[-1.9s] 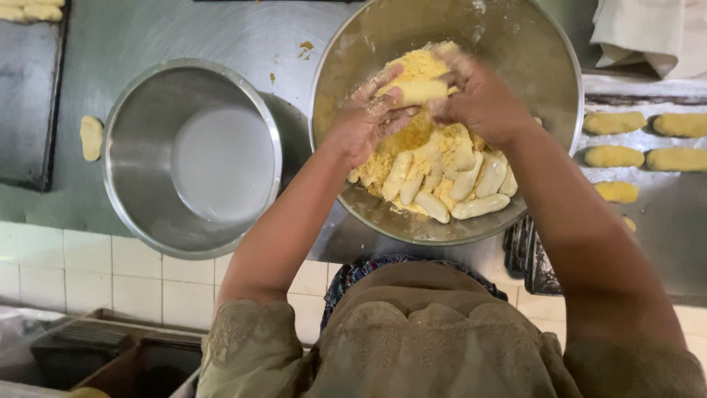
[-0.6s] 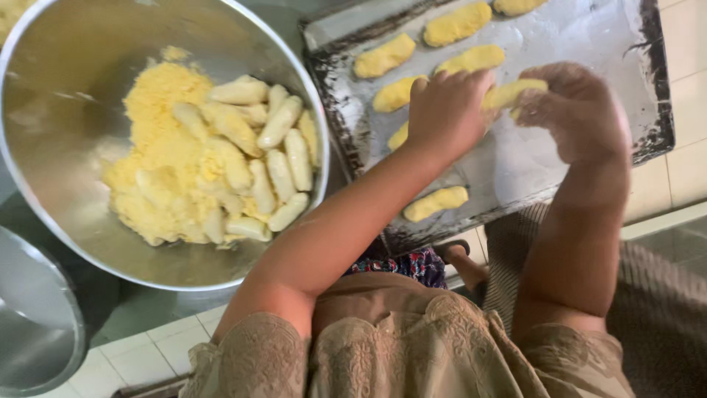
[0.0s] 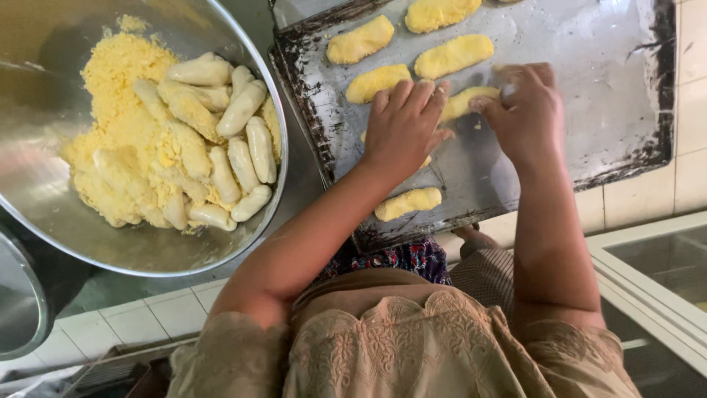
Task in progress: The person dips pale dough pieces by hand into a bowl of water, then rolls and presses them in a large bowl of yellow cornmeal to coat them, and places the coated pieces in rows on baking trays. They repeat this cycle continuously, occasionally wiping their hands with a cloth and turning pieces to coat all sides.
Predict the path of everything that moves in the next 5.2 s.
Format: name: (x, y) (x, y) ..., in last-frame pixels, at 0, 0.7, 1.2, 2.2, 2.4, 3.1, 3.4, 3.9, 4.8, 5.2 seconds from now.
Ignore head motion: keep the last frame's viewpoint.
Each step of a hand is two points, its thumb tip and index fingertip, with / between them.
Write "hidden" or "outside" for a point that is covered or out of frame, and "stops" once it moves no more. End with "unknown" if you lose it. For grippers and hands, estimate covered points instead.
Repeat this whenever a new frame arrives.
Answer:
oblong dough piece: hidden hidden hidden hidden (205, 75) (145, 64) (167, 68) (187, 93) (134, 104) (133, 121)
left hand: (446, 132)/(442, 89) (451, 155)/(448, 117) (436, 134)/(447, 84) (154, 70)/(153, 33) (207, 85)/(214, 49) (161, 77)/(163, 64) (146, 44)/(177, 48) (192, 116)/(186, 92) (120, 95)/(152, 81) (120, 112)/(141, 89)
right hand: (485, 101)/(499, 73) (465, 133)/(465, 110) (480, 129)/(477, 98) (194, 50)/(185, 40) (196, 22)/(185, 6) (188, 112)/(172, 81) (173, 82)/(113, 35) (220, 111)/(207, 78) (125, 79)/(134, 82) (139, 107)/(155, 102)

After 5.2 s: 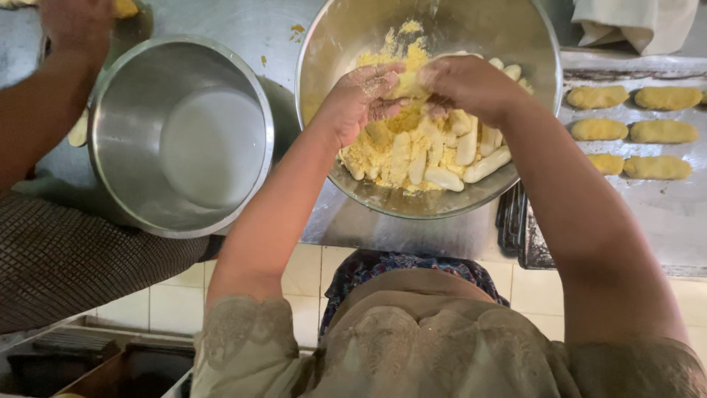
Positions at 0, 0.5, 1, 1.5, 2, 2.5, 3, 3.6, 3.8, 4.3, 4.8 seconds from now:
oblong dough piece: (407, 84) (387, 80) outside (691, 134) (689, 133) (703, 133) outside stops
oblong dough piece: hidden hidden hidden hidden hidden hidden hidden (428, 76) (410, 91) (399, 80) (380, 77)
left hand: (391, 76)/(401, 70) (382, 97)/(381, 70) (666, 135)/(683, 108) (647, 148)/(656, 135) (656, 169)/(668, 138) (671, 169)/(691, 129) (439, 80)/(440, 61) (389, 66)/(391, 39) (370, 40)/(361, 18) (389, 102)/(382, 69) (378, 108)/(390, 93)
right hand: (423, 75)/(415, 81) (391, 83)/(395, 52) outside (683, 138)/(693, 123) (685, 154)/(680, 139) (686, 161)/(689, 132) (568, 98)/(556, 80) (445, 92)/(435, 67) (406, 75)/(388, 50) (410, 81)/(428, 46) (411, 130)/(422, 108)

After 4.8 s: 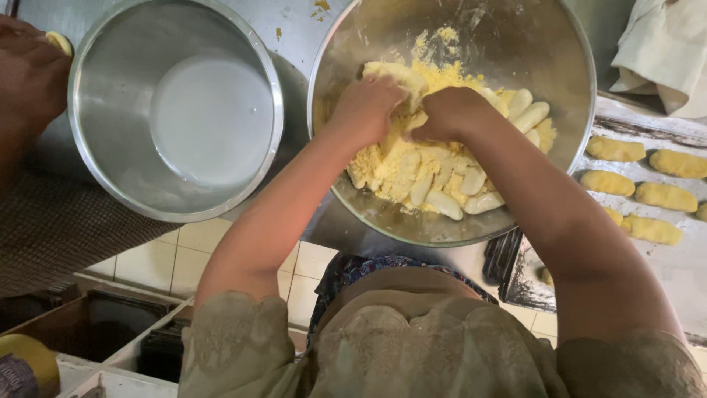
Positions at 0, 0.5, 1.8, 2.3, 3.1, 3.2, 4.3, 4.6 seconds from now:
oblong dough piece: (395, 77) (394, 82) (394, 84) (371, 92) outside outside stops
left hand: (387, 110)/(403, 96) (382, 97)/(394, 75) (403, 98)/(408, 85) (363, 107)/(360, 83) outside (698, 220)/outside (688, 237)/outside (687, 244)/outside
right hand: (416, 139)/(433, 117) (417, 92)/(419, 73) (409, 96)/(406, 71) (385, 107)/(376, 79) outside outside outside (705, 236)/outside

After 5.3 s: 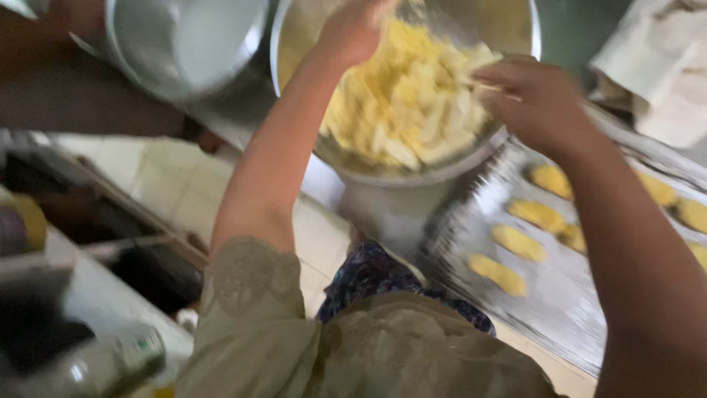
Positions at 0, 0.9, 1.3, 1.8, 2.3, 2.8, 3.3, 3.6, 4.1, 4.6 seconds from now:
oblong dough piece: hidden (390, 52) (374, 11) (415, 60) (380, 54) (390, 35) (379, 49) (372, 56) (407, 63) (647, 285)
large steel bowl of cornmeal: (405, 57) (405, 57) (405, 57) (422, 77) (415, 77) (397, 58) stops
left hand: (389, 16)/outside (378, 64)/(390, 52) (385, 23)/(384, 31) (414, 65)/(428, 58) (373, 68)/(406, 62) (393, 35)/(401, 38) (381, 56)/(396, 50) (366, 73)/(380, 47) (380, 70)/(389, 38) (600, 273)/(639, 262)
right hand: (490, 103)/(484, 82) (405, 102)/(411, 79) (395, 29)/outside (426, 98)/(432, 78) (380, 111)/(384, 95) (408, 38)/(407, 42) (401, 63)/(409, 38) (384, 76)/(400, 51) (404, 77)/(423, 49) (629, 292)/(646, 276)

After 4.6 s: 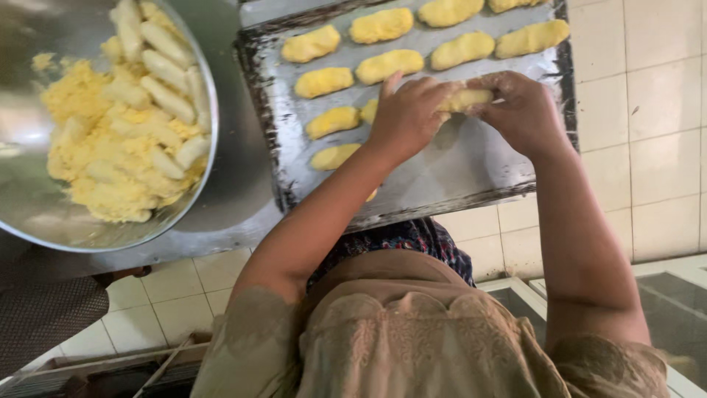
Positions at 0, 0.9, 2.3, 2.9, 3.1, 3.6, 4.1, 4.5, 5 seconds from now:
oblong dough piece: hidden hidden (92, 54) (107, 84) (116, 90) (131, 86) (130, 96) (124, 106) (107, 112)
left hand: (443, 114)/(456, 82) (453, 154)/(454, 110) (90, 43)/(116, 43) (85, 62)/(103, 54) (76, 45)/(126, 56) (142, 113)/(148, 85) (127, 114)/(135, 91) (120, 116)/(122, 90) (111, 135)/(94, 99)
right hand: (471, 111)/(475, 86) (473, 131)/(466, 103) (147, 54)/(152, 47) (189, 141)/(175, 116) (136, 111)/(122, 82) (152, 90)/(132, 63) (139, 112)/(128, 84) (139, 120)/(112, 68) (124, 122)/(130, 78)

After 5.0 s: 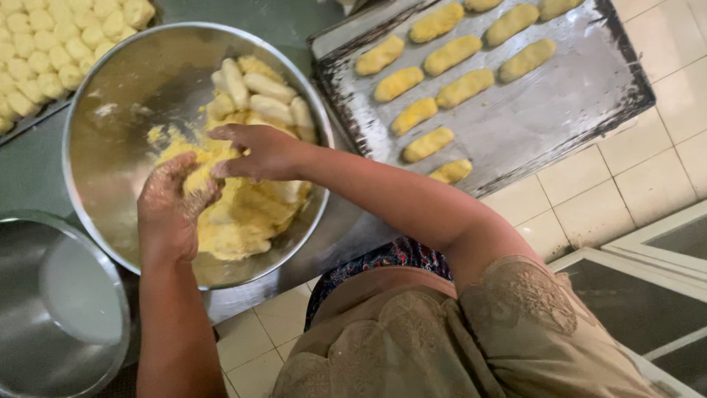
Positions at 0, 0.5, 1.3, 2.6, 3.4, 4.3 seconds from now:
oblong dough piece: (205, 168) (549, 43) (557, 46) hidden hidden hidden
oblong dough piece: hidden hidden hidden hidden (188, 158) (200, 140)
left hand: (212, 187)/(192, 159) (534, 67)/(532, 40) (552, 80)/(554, 45) (208, 130)/(202, 108) (186, 146)/(164, 138) (207, 150)/(204, 133)
right hand: (223, 171)/(216, 134) (567, 37)/(566, 23) (566, 64)/(563, 39) (373, 82)/(355, 67) (265, 182)/(254, 176) (199, 130)/(197, 118)

